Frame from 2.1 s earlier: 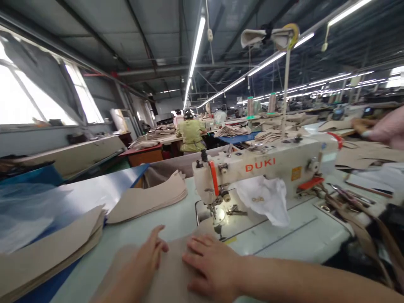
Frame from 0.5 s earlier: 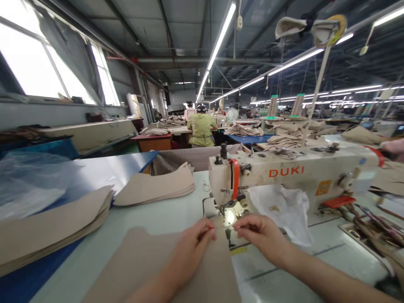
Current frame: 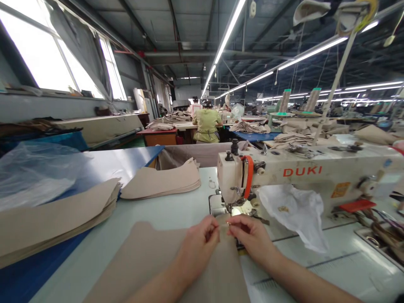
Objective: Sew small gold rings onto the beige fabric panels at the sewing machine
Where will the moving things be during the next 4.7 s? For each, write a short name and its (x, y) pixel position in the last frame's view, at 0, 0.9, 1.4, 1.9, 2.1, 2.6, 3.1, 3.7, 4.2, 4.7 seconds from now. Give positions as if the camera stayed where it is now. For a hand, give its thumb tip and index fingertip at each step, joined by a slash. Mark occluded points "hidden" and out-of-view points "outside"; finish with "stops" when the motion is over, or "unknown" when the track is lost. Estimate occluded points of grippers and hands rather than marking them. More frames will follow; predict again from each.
beige fabric panel: (164, 265) (164, 265) (164, 265) (164, 265) (164, 265) (164, 265) (164, 265) (164, 265) (164, 265) (170, 258)
small gold ring: (227, 223) (224, 232) (226, 233) (225, 239) (224, 239) (223, 237) (223, 235) (224, 236) (224, 236) (226, 232)
short beige fabric strip: (221, 225) (223, 228) (222, 233) (224, 241) (223, 241) (224, 239) (226, 237) (226, 237) (227, 236) (230, 232)
left hand: (218, 230)/(218, 236) (223, 225)/(222, 227) (226, 234)/(223, 234) (223, 244)/(221, 245) (221, 241)/(220, 243) (218, 242)/(220, 245) (224, 238)/(218, 239) (225, 235)/(218, 233) (226, 236)/(218, 237) (220, 239)/(222, 221)
right hand: (229, 229)/(226, 226) (227, 232)/(228, 234) (226, 230)/(229, 233) (223, 249)/(232, 241) (226, 244)/(232, 242) (226, 243)/(230, 245) (230, 238)/(230, 244) (229, 239)/(231, 238) (229, 238)/(230, 240) (233, 236)/(236, 239)

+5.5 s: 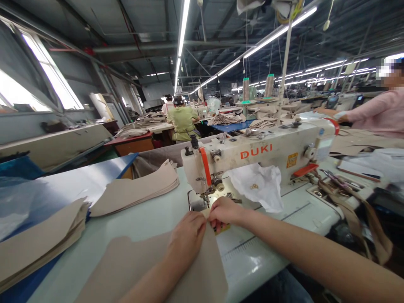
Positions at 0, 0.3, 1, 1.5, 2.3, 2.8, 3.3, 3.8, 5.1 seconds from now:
beige fabric panel: (157, 268) (160, 267) (163, 256) (163, 252) (164, 251) (162, 252) (159, 255) (155, 257) (164, 238)
short beige fabric strip: (207, 215) (208, 214) (211, 223) (209, 223) (210, 222) (210, 222) (209, 218) (209, 218) (208, 204)
left hand: (205, 223)/(210, 229) (204, 222)/(209, 228) (204, 222)/(207, 227) (206, 221)/(208, 227) (207, 218)/(209, 224) (207, 218)/(210, 225) (206, 221)/(210, 225) (205, 220)/(210, 224) (204, 211)/(212, 209)
right hand: (208, 222)/(211, 224) (210, 221)/(212, 224) (220, 239)/(216, 237) (212, 244)/(215, 243) (214, 244)/(214, 242) (213, 243)/(213, 242) (213, 234)/(213, 233) (213, 235)/(213, 234) (213, 219)/(213, 218)

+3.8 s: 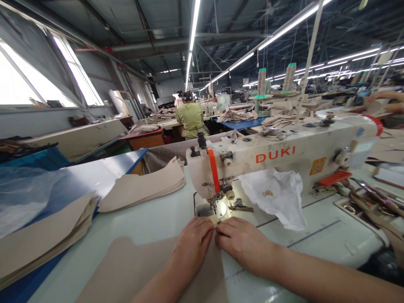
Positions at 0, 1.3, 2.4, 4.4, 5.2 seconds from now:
beige fabric panel: (155, 269) (165, 246) (164, 255) (167, 247) (139, 284)
short beige fabric strip: (215, 226) (215, 210) (215, 213) (214, 215) hidden
left hand: (211, 229)/(217, 233) (211, 217)/(219, 216) (212, 218)/(218, 213) (211, 220)/(216, 210) (195, 253)/(202, 228)
right hand: (219, 247)/(219, 245) (220, 227)/(220, 225) (220, 231)/(218, 228) (219, 232)/(220, 231) (210, 260)/(208, 257)

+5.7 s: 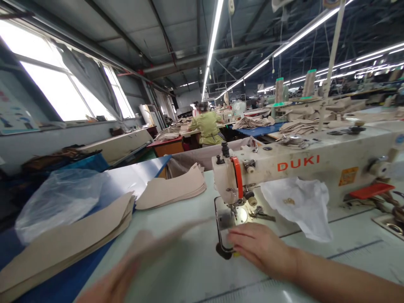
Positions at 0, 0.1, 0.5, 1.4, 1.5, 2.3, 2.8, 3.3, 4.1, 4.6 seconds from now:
beige fabric panel: (171, 213) (171, 208) (170, 184) (168, 190) stops
beige fabric panel: (69, 237) (69, 237) (69, 237) (33, 270) (29, 275) (172, 290) (172, 289) (174, 290) (166, 258) (166, 258)
short beige fabric strip: hidden hidden hidden hidden hidden hidden hidden hidden (226, 246) (236, 237)
right hand: (236, 248)/(227, 243) (236, 247)/(227, 239) (235, 244)/(228, 246) (235, 251)/(229, 253) (236, 252)/(229, 253) (224, 281)/(209, 272) (224, 282)/(208, 275) (223, 285)/(203, 285) (233, 243)/(229, 256) (238, 239)/(242, 251)

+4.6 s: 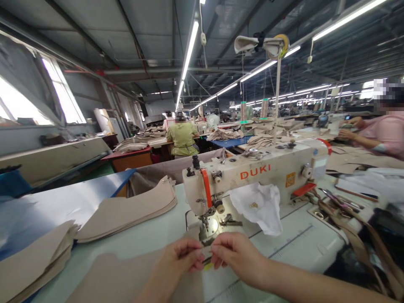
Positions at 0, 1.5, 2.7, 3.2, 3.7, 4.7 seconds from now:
small gold ring: hidden (247, 204) (203, 247) (201, 252) (202, 250) (199, 252)
short beige fabric strip: (207, 251) (191, 236) (201, 251) stops
left hand: (206, 251)/(202, 251) (196, 241)/(192, 241) (203, 253)/(202, 257) (204, 253)/(199, 252) (203, 250)/(200, 252) (199, 258)/(196, 260)
right hand: (209, 251)/(213, 264) (251, 208)/(244, 206) (211, 248)/(203, 249) (201, 255)/(206, 251) (199, 251)/(204, 249) (201, 252)/(207, 256)

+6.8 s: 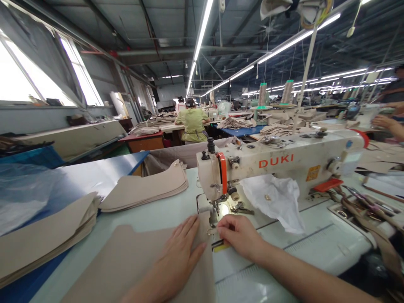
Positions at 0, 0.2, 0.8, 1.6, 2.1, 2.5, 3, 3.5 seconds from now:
beige fabric panel: (145, 266) (149, 279) (152, 288) (155, 280) (157, 277) (158, 274) (158, 266) (161, 263)
left hand: (203, 244)/(202, 222) (207, 250)/(204, 227) (206, 233)/(210, 236) (207, 232)/(211, 238) (208, 231)/(212, 238) stops
right hand: (220, 232)/(218, 235) (215, 231)/(215, 234) (213, 231)/(214, 234) (221, 231)/(217, 235) (228, 247)/(226, 247) (218, 259)/(223, 255) (217, 260)/(218, 259) (217, 261)/(220, 260)

